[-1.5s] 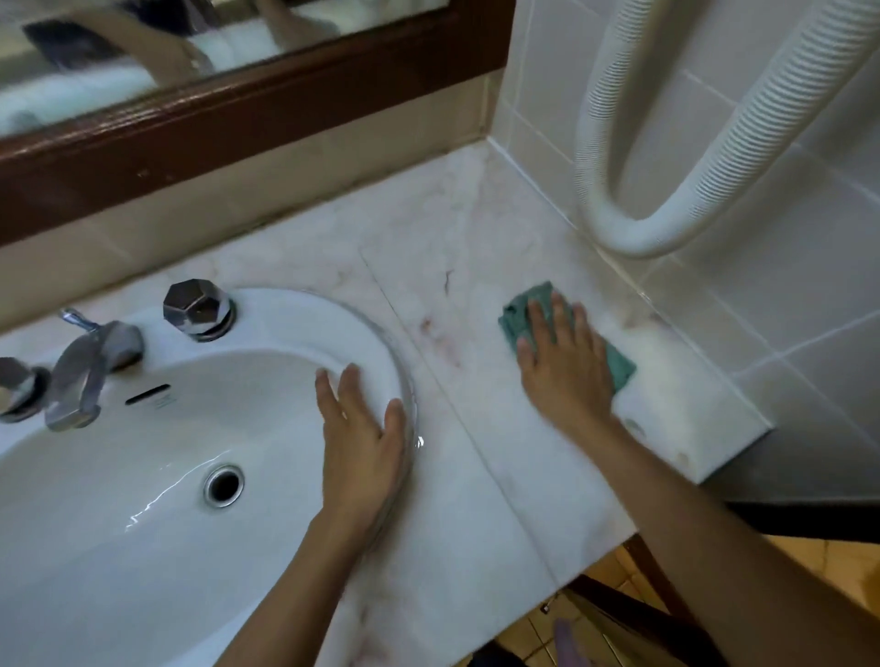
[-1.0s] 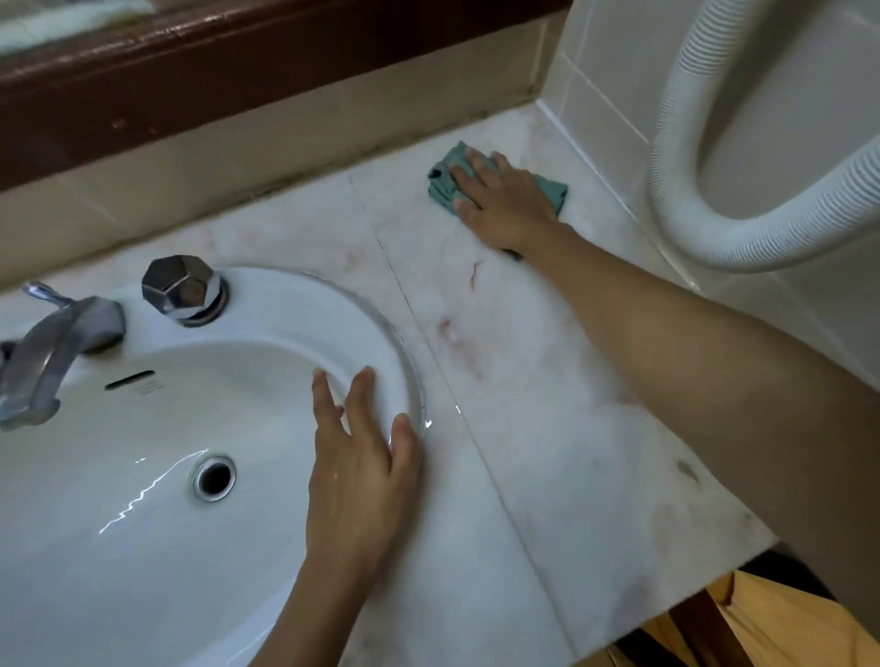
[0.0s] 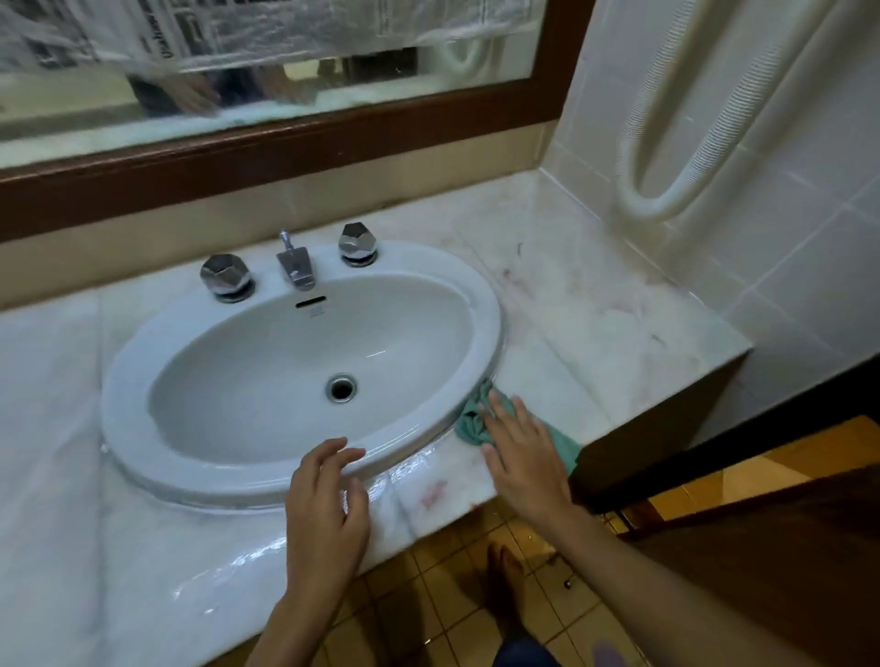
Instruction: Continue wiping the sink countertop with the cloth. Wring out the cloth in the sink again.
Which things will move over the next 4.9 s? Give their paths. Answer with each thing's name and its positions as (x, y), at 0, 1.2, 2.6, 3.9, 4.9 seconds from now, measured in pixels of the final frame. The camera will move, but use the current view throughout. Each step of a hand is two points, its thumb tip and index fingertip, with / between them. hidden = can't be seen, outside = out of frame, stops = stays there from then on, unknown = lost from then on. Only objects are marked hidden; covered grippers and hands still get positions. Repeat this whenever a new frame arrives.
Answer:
green cloth: (514, 432) (384, 397) (375, 349) (607, 333) (518, 195)
left hand: (352, 481)/(363, 453) (292, 375)/(287, 366) (379, 375)/(362, 380) (472, 362)/(470, 345) (502, 310)/(475, 294)
right hand: (487, 441)/(483, 399) (333, 422)/(340, 415) (392, 353)/(388, 340) (576, 338)/(584, 309) (496, 187)/(497, 169)

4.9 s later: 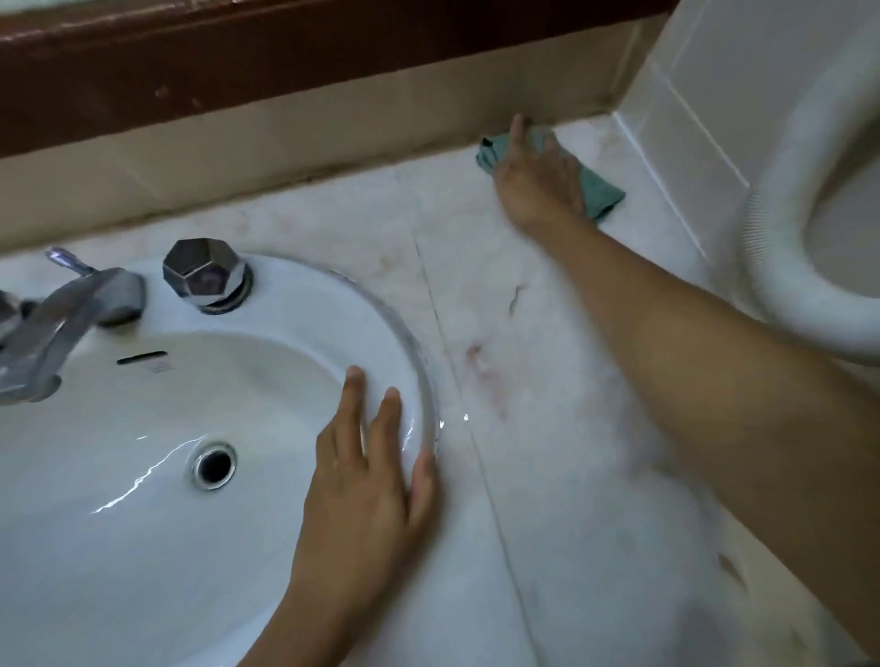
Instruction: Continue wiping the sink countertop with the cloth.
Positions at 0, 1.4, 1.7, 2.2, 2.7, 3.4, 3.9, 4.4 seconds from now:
green cloth: (550, 176) (607, 639) (664, 393) (664, 587) (490, 655) (610, 611) (825, 631) (704, 430)
left hand: (426, 456)/(393, 402) (403, 452)/(397, 402) (403, 449)/(396, 399) (400, 449)/(393, 403) (315, 596)/(324, 542) outside/(293, 599) (412, 624)/(384, 527) (419, 517)/(413, 444)
right hand: (508, 159)/(521, 119) (546, 641)/(529, 551) (615, 373)/(623, 324) (602, 557)/(610, 481) outside/(416, 581) (545, 595)/(558, 515) (771, 626)/(839, 591) (655, 416)/(671, 366)

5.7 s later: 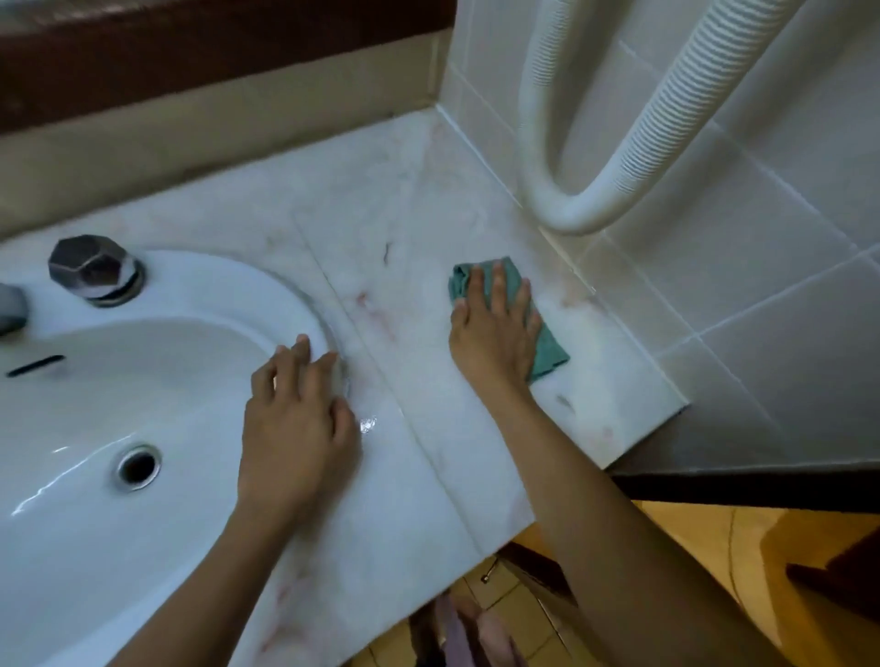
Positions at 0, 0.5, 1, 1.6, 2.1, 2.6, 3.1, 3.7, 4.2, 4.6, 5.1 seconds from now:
green cloth: (506, 314) (390, 332) (373, 536) outside outside outside outside outside outside outside outside
left hand: (331, 404)/(325, 363) (314, 392)/(311, 359) outside outside outside outside outside outside unknown
right hand: (467, 301)/(483, 264) (345, 333)/(348, 293) (309, 544)/(323, 473) outside outside outside outside outside outside outside outside

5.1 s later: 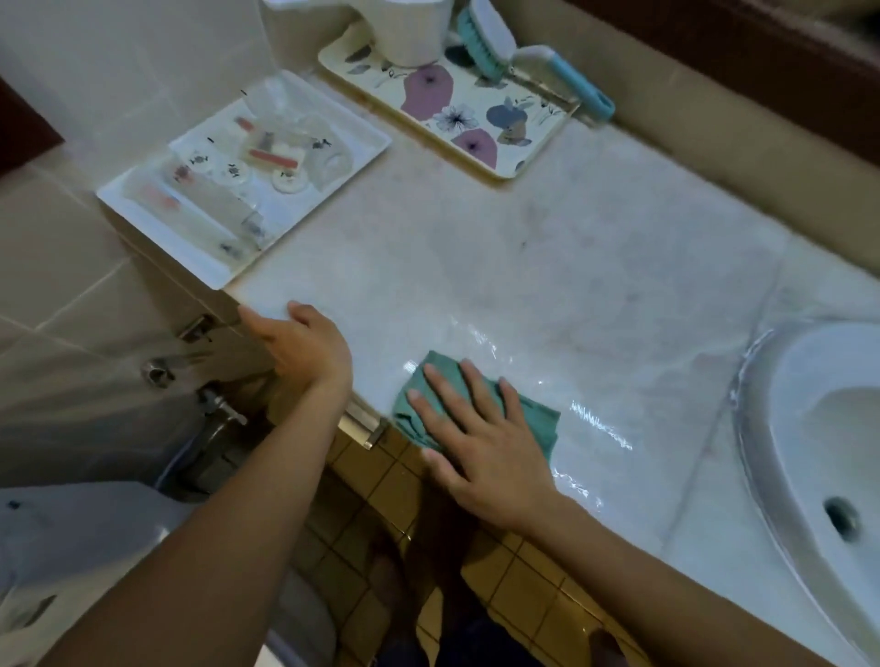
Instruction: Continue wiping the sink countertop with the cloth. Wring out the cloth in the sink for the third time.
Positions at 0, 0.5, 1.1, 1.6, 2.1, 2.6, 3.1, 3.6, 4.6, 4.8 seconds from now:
green cloth: (476, 413) (718, 562) outside outside outside outside outside outside outside outside
left hand: (289, 306)/(241, 311) (408, 384)/(385, 349) outside outside outside outside outside outside outside outside
right hand: (427, 447)/(417, 392) (672, 550)/(666, 499) outside outside outside outside outside outside outside outside

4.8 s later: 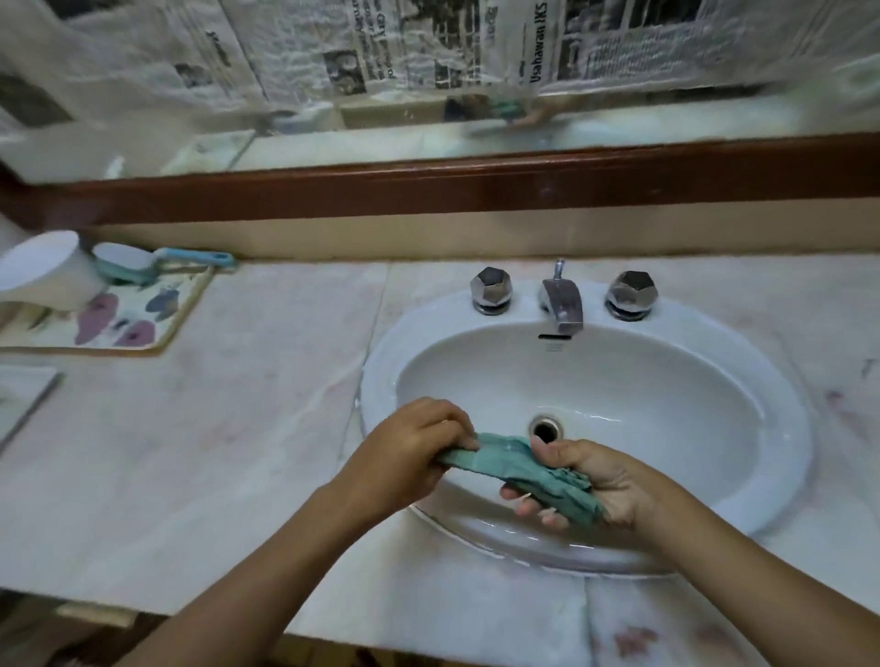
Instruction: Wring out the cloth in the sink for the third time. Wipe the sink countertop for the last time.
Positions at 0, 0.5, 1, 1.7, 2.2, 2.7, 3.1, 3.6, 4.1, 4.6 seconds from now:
green cloth: (517, 472) (460, 453) (253, 422) (329, 299) (249, 416) (143, 439) (270, 357) (267, 511) (313, 442) outside
left hand: (457, 450)/(470, 441) (372, 505)/(362, 443) (97, 524)/(98, 497) (102, 475)/(106, 452) (102, 473)/(104, 451) (28, 482)/(8, 458) (66, 495)/(67, 477) (112, 482)/(116, 465) (225, 489)/(235, 464) (478, 549)/(494, 532)
right hand: (539, 466)/(498, 485) (467, 443)/(453, 428) (220, 450)/(240, 413) (305, 304)/(318, 281) (238, 449)/(220, 423) (112, 474)/(112, 440) (254, 375)/(255, 350) (241, 551)/(241, 497) (283, 465)/(296, 422) outside/(679, 619)

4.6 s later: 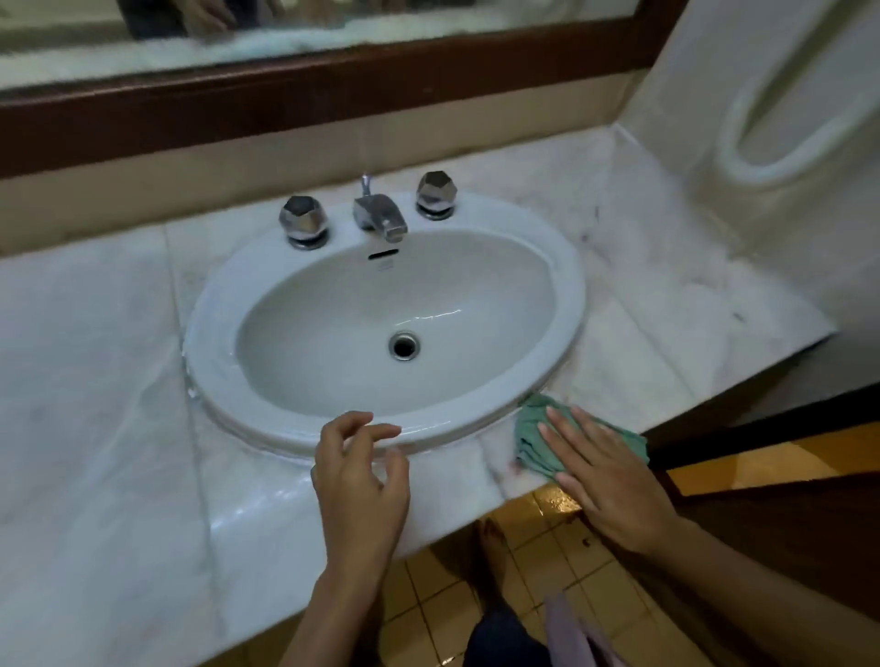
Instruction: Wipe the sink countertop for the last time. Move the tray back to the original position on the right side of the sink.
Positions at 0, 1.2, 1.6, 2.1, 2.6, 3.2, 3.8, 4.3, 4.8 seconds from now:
green cloth: (577, 441) (647, 197) (621, 255) (670, 304) (568, 436) (213, 542) outside outside outside
left hand: (392, 452)/(400, 431) (593, 266)/(564, 246) (592, 253)/(568, 245) (577, 279)/(570, 260) (289, 570)/(289, 541) outside outside outside outside
right hand: (559, 470)/(546, 425) (620, 198)/(628, 180) (588, 272)/(581, 250) (636, 313)/(639, 289) (552, 460)/(545, 431) (161, 563)/(173, 497) outside outside outside

